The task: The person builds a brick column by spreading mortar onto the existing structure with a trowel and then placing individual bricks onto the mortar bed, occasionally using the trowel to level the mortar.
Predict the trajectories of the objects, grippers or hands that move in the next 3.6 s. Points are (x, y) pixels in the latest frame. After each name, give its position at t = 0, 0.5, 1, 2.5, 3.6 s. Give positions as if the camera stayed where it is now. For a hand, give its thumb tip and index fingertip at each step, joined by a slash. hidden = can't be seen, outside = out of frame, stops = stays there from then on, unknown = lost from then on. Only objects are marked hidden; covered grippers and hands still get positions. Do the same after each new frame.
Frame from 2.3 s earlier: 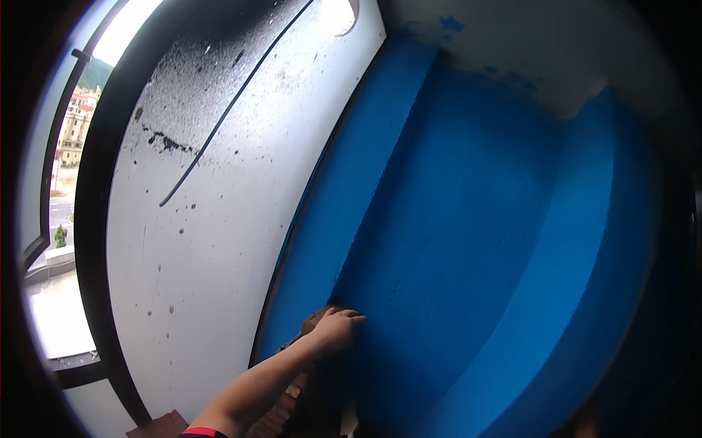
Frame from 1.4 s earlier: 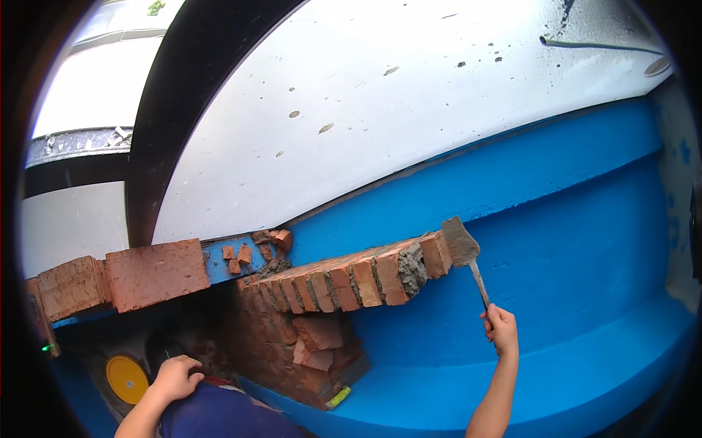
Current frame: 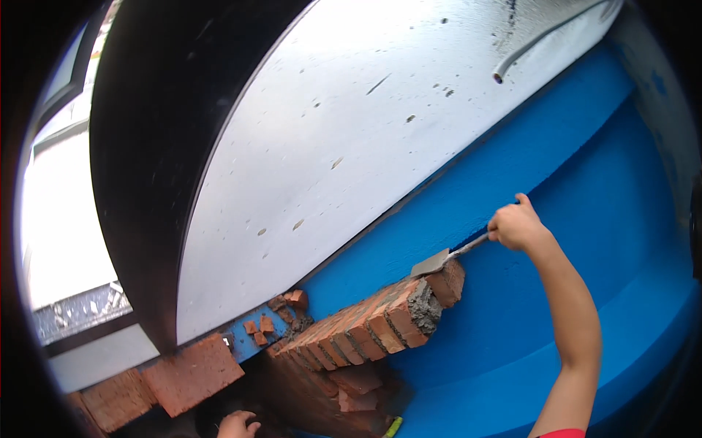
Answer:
steel brick trowel: (441, 260) (456, 250) (443, 252) outside outside
red brick piece: (356, 380) (356, 380) (356, 380) (366, 377) outside
left hand: (259, 425)/(253, 417) (250, 418)/(246, 411) (263, 422)/(260, 414) (351, 384)/(358, 359) outside
right hand: (495, 236)/(498, 237) (507, 228)/(509, 220) (486, 232)/(488, 226) outside outside

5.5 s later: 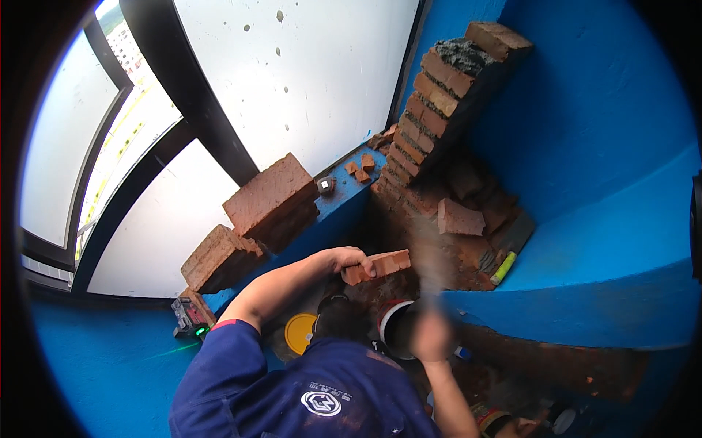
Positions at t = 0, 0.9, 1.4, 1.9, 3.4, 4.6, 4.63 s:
steel brick trowel: (429, 272) (416, 326) (423, 309) (413, 310) (484, 30) (495, 26) (501, 23)
red brick piece: (377, 266) (375, 116) (444, 45) (455, 52) (462, 52) (469, 48) (471, 46)
left hand: (370, 275)/(372, 274) (382, 112)/(393, 118) (470, 49)/(439, 39) (485, 62)/(448, 50) (487, 80)/(434, 30) (482, 77)/(427, 28) (481, 75)/(424, 27)
right hand: (431, 330)/(427, 328) (411, 350)/(404, 358) (412, 343)/(401, 348) (400, 344)/(393, 348) (551, 108)/(549, 89) (555, 104)/(549, 92) (560, 104)/(553, 91)

